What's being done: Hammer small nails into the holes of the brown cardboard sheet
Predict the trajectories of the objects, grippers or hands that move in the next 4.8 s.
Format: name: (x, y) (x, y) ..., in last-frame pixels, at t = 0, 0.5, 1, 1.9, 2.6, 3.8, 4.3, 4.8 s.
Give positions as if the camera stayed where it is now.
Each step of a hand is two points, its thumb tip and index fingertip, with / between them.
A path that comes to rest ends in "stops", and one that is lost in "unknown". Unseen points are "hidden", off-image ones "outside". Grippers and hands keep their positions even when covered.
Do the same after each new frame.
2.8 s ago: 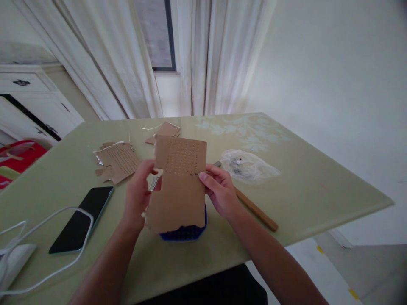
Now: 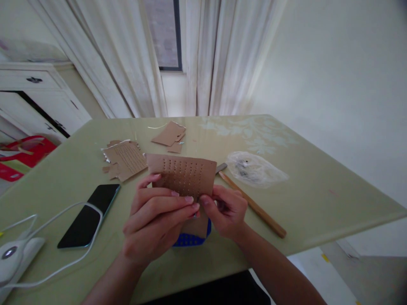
perforated brown cardboard sheet: (186, 188) (182, 190) (197, 175) (193, 192) (190, 190) (193, 207) stops
small metal nail: hidden (191, 202) (172, 192) (154, 182) hidden hidden hidden hidden
right hand: (201, 198)/(201, 203) (199, 200)/(197, 206) (215, 170)/(210, 173) (204, 177)/(201, 174) (203, 179)/(201, 178) (202, 179)/(210, 192) (197, 181)/(215, 194) (194, 183)/(213, 192)

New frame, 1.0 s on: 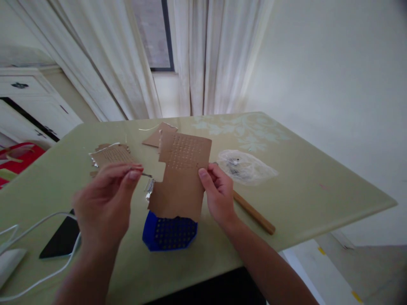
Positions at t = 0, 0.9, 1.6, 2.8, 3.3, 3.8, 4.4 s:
perforated brown cardboard sheet: (181, 175) (175, 191) (171, 190) (177, 207) (180, 210) (178, 208) (175, 204)
small metal nail: (158, 194) (143, 184) hidden hidden hidden hidden hidden
right hand: (199, 169)/(195, 173) (188, 177)/(188, 173) (188, 179)/(187, 179) (188, 179)/(197, 192) (184, 181)/(203, 193) (181, 184)/(201, 191) (182, 180)/(200, 189)

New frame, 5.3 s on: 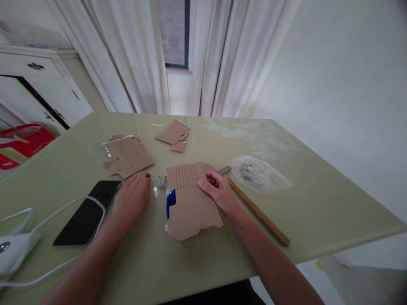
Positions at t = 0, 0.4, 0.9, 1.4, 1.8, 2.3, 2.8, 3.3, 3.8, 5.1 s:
wooden-handled hammer: (252, 205) (252, 205) (252, 205) (252, 205) (252, 205) (252, 205) (239, 194) (266, 202) (215, 213) (216, 210)
small metal nail: hidden (170, 183) (175, 187) (176, 187) (176, 186) (177, 187) (178, 186) (180, 186) (180, 186) hidden
left hand: (148, 179)/(148, 181) (164, 178)/(165, 177) (172, 186)/(173, 186) (173, 186)/(174, 186) (173, 186)/(175, 187) (174, 188)/(175, 189) (176, 188)/(178, 188) (178, 188)/(181, 189) (178, 188)/(181, 190) (182, 195)/(178, 183)
right hand: (197, 182)/(199, 181) (197, 183)/(200, 180) (196, 184)/(201, 181) (196, 184)/(200, 181) (196, 184)/(200, 181) (196, 183)/(200, 181) (229, 184)/(232, 183) (233, 163)/(232, 174) (187, 174)/(196, 190) (192, 188)/(199, 199)

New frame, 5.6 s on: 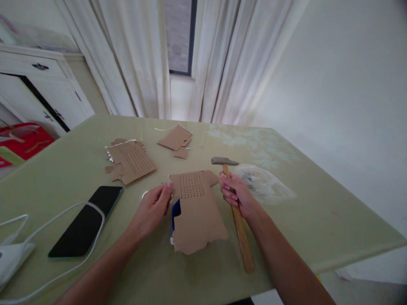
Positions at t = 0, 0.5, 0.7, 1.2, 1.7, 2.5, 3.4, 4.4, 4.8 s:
wooden-handled hammer: (235, 209) (228, 214) (228, 214) (227, 211) (227, 212) (227, 213) stops
small metal nail: hidden hidden hidden hidden hidden (157, 183) (184, 195) (186, 196) (186, 199)
left hand: (174, 183)/(167, 203) (178, 187)/(175, 210) (179, 187)/(178, 210) (174, 184)/(173, 202) (159, 185)/(154, 189) (158, 182)/(155, 185) (178, 197)/(183, 196) (179, 199)/(187, 195) (179, 201)/(183, 199)
right hand: (219, 175)/(225, 181) (205, 189)/(210, 187) (205, 190)/(212, 186) (206, 189)/(215, 185) (208, 182)/(215, 185) (206, 186)/(214, 185) (204, 189)/(214, 185) stops

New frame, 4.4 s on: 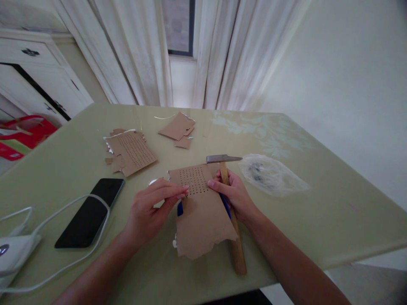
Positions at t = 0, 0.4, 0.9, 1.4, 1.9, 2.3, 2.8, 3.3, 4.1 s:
wooden-handled hammer: (231, 209) (231, 210) (230, 209) (236, 204) (274, 204) (266, 196) (272, 200) (237, 213) (238, 208)
left hand: (181, 193)/(189, 189) (181, 195)/(184, 193) (182, 198)/(189, 200) (189, 195)/(193, 190) (190, 193)/(193, 193) (190, 193)/(194, 193) (195, 200)/(194, 186) (194, 202)/(196, 185) (158, 181)/(154, 186)
right hand: (207, 182)/(218, 177) (208, 181)/(218, 177) (207, 182)/(218, 177) (226, 165)/(225, 174) (229, 181)/(236, 196) (219, 172)/(227, 187) (225, 170)/(230, 185) (210, 193)/(219, 206) (223, 166)/(216, 173)

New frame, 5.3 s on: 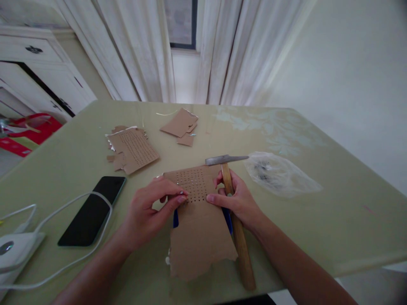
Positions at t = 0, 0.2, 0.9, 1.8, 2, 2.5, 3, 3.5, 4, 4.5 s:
wooden-handled hammer: (235, 216) (235, 216) (235, 216) (234, 215) (234, 215) (239, 213) (292, 249) (294, 251) (297, 254) (264, 249)
left hand: (184, 195)/(184, 199) (185, 197)/(186, 200) (184, 197)/(185, 200) (183, 197)/(185, 200) (184, 199)/(186, 203) (187, 201)/(190, 203) (190, 199)/(193, 201) (191, 200)/(193, 203) (198, 213)/(196, 196) (199, 213)/(196, 196)
right hand: (206, 196)/(218, 182) (206, 196)/(218, 182) (206, 197)/(217, 182) (206, 197)/(217, 182) (205, 197)/(217, 183) (225, 172)/(222, 178) (222, 201)/(243, 220) (213, 196)/(233, 215) (214, 192)/(233, 213) (207, 205)/(219, 218)

